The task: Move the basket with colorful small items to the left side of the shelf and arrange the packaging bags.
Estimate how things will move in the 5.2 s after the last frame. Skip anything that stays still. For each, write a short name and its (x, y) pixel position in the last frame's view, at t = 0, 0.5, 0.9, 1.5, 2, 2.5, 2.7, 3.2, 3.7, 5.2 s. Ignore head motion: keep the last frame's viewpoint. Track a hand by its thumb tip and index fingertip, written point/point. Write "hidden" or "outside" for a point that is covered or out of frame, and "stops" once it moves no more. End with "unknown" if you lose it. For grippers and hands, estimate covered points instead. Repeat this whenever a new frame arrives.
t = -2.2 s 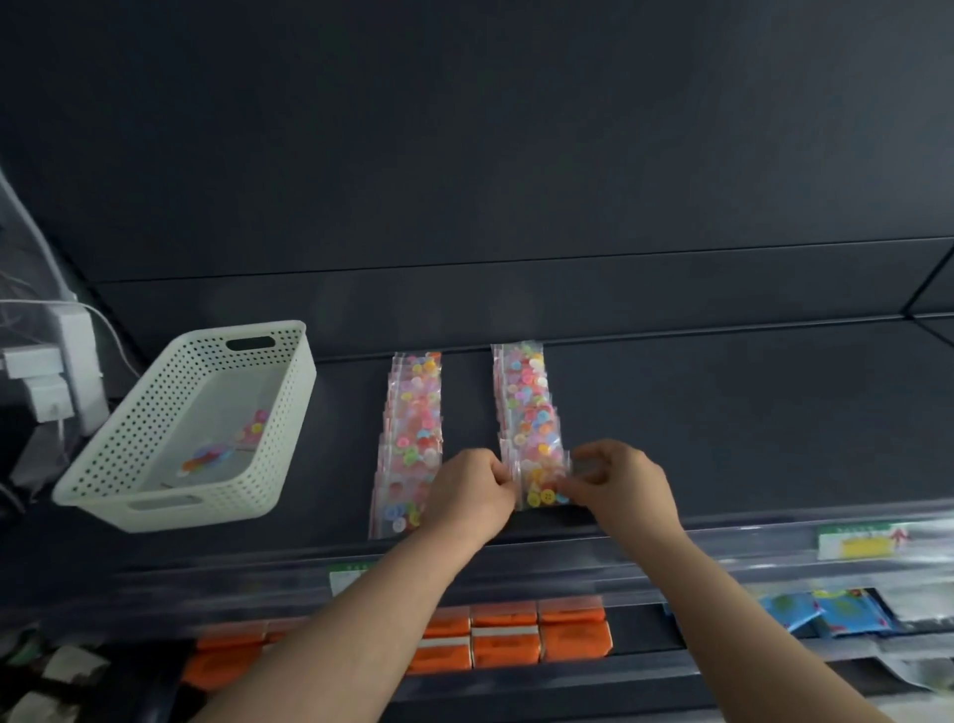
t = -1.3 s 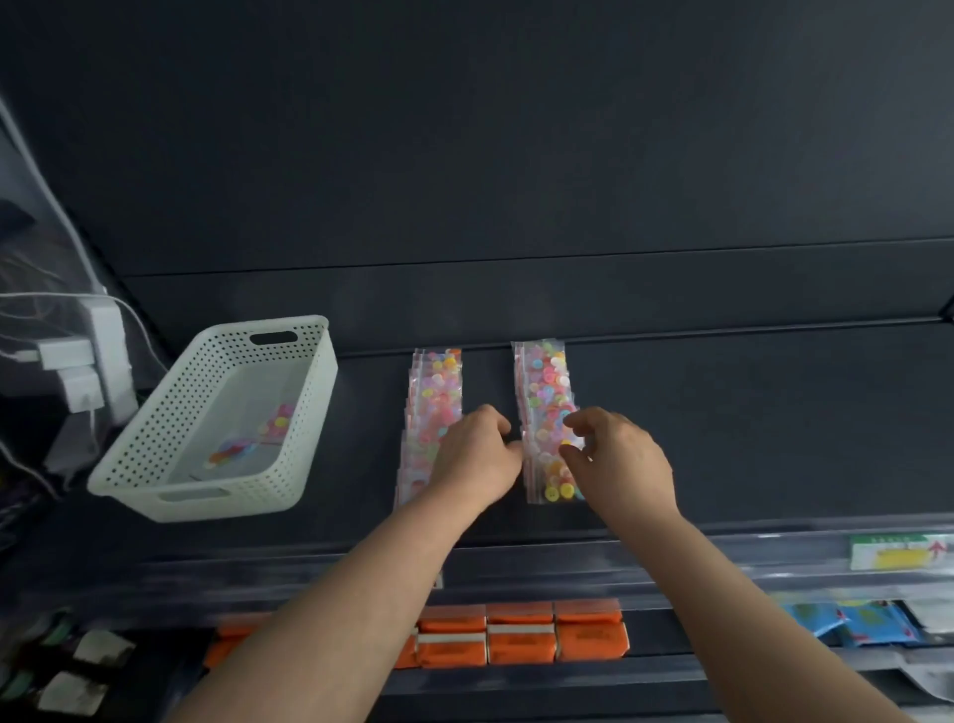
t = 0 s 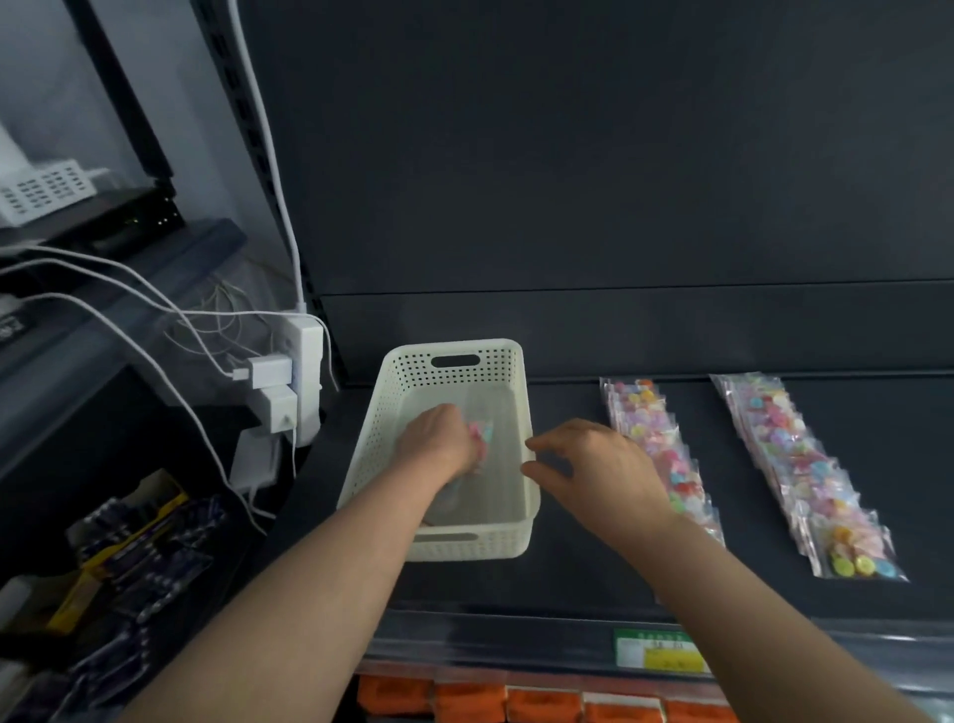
bag of colorful buttons: (479, 441) (624, 452) (794, 501) (878, 576) (874, 573) (874, 573) (874, 573) (874, 573) hidden hidden
bag of colorful buttons: (447, 487) (447, 487) (447, 487) (447, 487) (447, 487) (447, 487) (447, 487) (439, 492) (631, 459) (876, 594)
left hand: (485, 439)/(464, 438) (626, 457)/(609, 406) (754, 497)/(753, 494) (836, 547)/(811, 518) (818, 520)/(787, 482) (526, 444)/(533, 442) (446, 480)/(429, 484) (451, 483)/(439, 486) (659, 410)/(635, 392) (865, 573)/(810, 534)
right hand: (523, 459)/(522, 435) (642, 426)/(640, 442) (828, 460)/(827, 483) (917, 569)/(918, 533) (902, 538)/(909, 501) (660, 474)/(632, 466) (578, 461)/(562, 461) (532, 465)/(528, 452) (643, 447)/(643, 443) (889, 571)/(881, 540)

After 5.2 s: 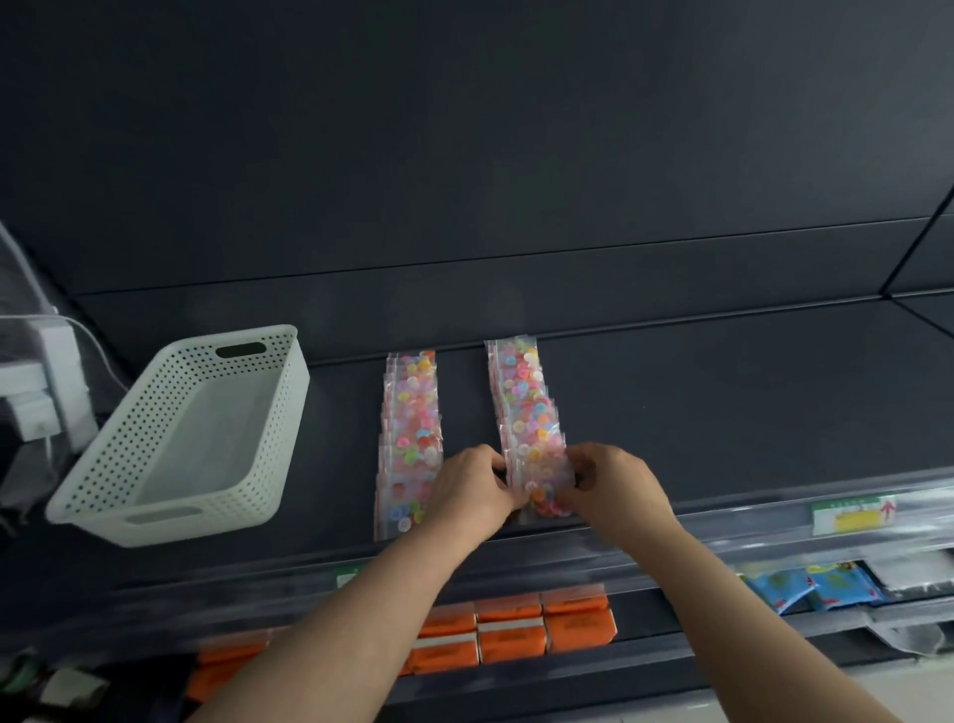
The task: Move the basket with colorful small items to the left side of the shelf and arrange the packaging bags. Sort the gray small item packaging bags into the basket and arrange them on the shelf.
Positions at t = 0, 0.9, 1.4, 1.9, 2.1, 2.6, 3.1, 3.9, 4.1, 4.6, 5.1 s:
white perforated plastic basket: (191, 437) (191, 437) (202, 410) (556, 388) (790, 429) outside outside outside stops
left hand: (535, 488)/(510, 463) (145, 439)/(138, 416) (114, 432)/(127, 413) (493, 394)/(476, 362) (717, 424)/(686, 384) outside outside outside outside outside outside
right hand: (554, 483)/(559, 460) (273, 446)/(294, 436) (270, 433)/(273, 451) (660, 463)/(652, 487) outside outside outside outside outside outside outside

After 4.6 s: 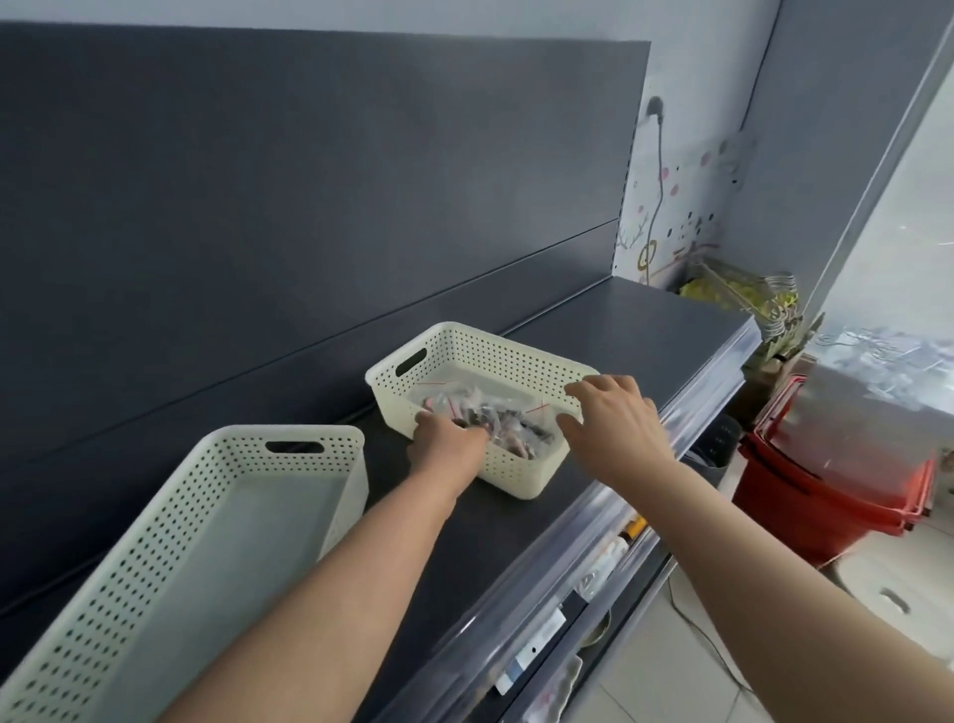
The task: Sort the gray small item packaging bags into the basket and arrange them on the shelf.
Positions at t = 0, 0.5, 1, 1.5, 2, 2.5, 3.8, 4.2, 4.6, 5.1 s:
white perforated plastic basket: (484, 405) (489, 409) (496, 353) outside hidden outside outside stops
left hand: (484, 428)/(453, 423) (458, 421)/(460, 405) (480, 391)/(465, 345) outside unknown
right hand: (558, 406)/(566, 382) (583, 394)/(575, 378) (636, 331)/(607, 309) (339, 608)/(286, 578) unknown

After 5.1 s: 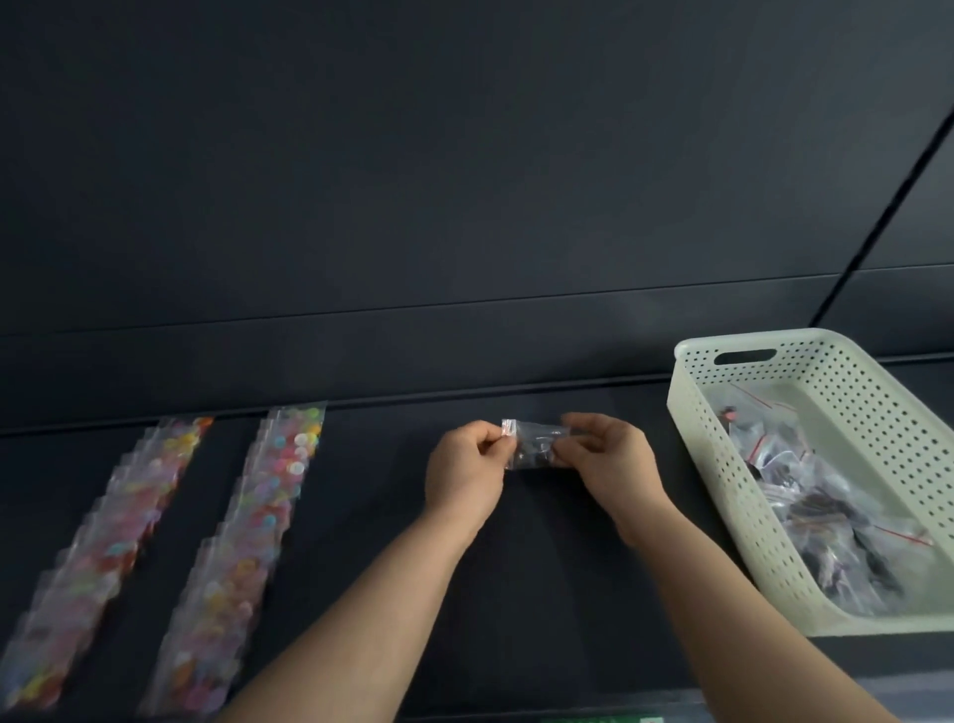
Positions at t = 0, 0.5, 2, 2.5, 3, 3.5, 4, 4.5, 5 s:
clear bag of small gray items: (535, 444) (517, 402) stops
clear bag of small gray items: hidden hidden (809, 447) (635, 415) (531, 445) (525, 445) (518, 417) (526, 424) (526, 424)
left hand: (508, 433)/(514, 445) (494, 394)/(489, 398) (795, 434)/(772, 423) (612, 399)/(613, 399) (507, 442)/(510, 433) (499, 438)/(496, 437) (497, 406)/(476, 401) (509, 401)/(497, 398) (735, 412)/(729, 413)
right hand: (556, 444)/(560, 420) (534, 397)/(560, 370) (889, 487)/(849, 446) (670, 399)/(663, 390) (564, 433)/(552, 445) (554, 445)/(552, 426) (542, 410)/(562, 391) (582, 408)/(575, 396) (848, 441)/(821, 433)

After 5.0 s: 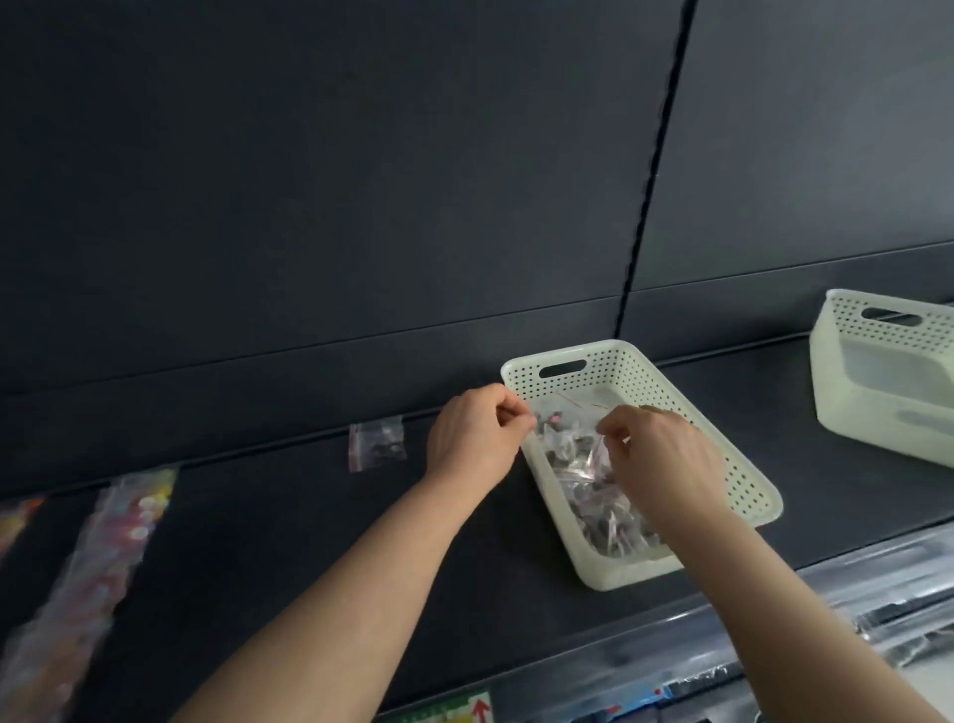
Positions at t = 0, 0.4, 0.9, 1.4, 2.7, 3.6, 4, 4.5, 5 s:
clear bag of small gray items: hidden (588, 435) (520, 424) (352, 498) (379, 494) (366, 466) (367, 456) (378, 459) (390, 462)
left hand: (530, 412)/(528, 413) (575, 422)/(559, 415) (505, 399)/(512, 400) (341, 490)/(353, 482) (362, 471)/(368, 482) (358, 462)/(346, 456) (360, 447)/(328, 435) (408, 428)/(409, 425) (584, 440)/(584, 424)
right hand: (613, 422)/(599, 420) (637, 441)/(619, 437) (517, 416)/(527, 378) (379, 476)/(379, 478) (415, 478)/(410, 473) (395, 457)/(399, 443) (395, 445)/(409, 426) (501, 424)/(480, 417) (661, 452)/(635, 432)

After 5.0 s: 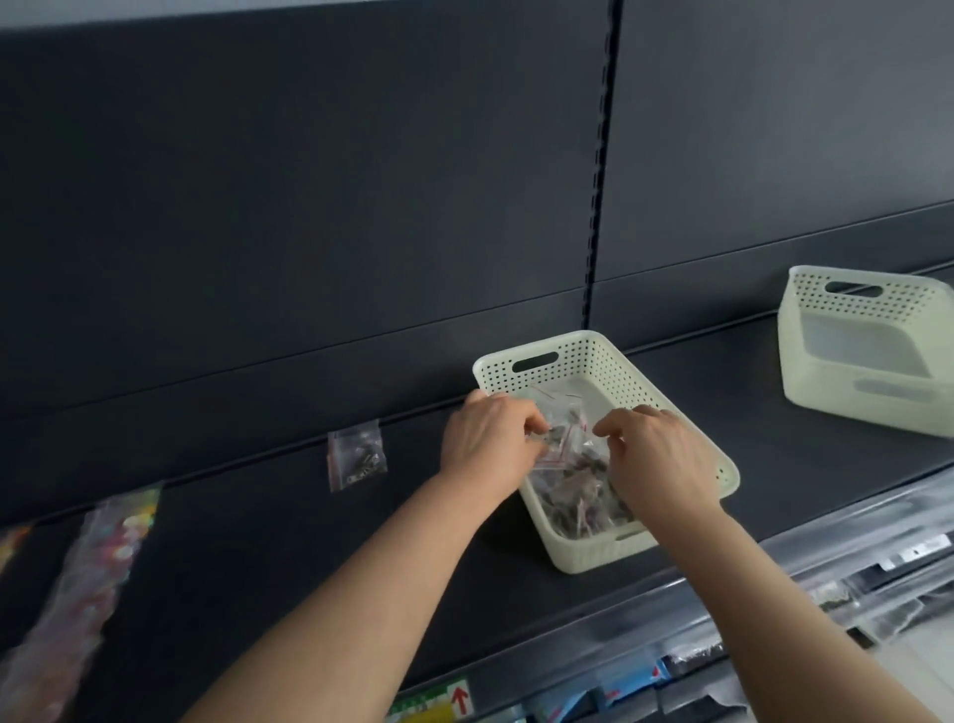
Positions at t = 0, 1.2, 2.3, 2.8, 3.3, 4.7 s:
clear bag of small gray items: (556, 440) (373, 463) (343, 466) (346, 467) (356, 469) (356, 469)
left hand: (547, 430)/(547, 415) (353, 460)/(361, 460) (329, 465)/(333, 472) (325, 471)/(328, 473) (327, 452)/(310, 440) (494, 378)/(500, 381)
right hand: (623, 436)/(598, 419) (406, 439)/(398, 451) (353, 477)/(349, 462) (363, 458)/(372, 423) (395, 428)/(382, 413) (562, 377)/(562, 366)

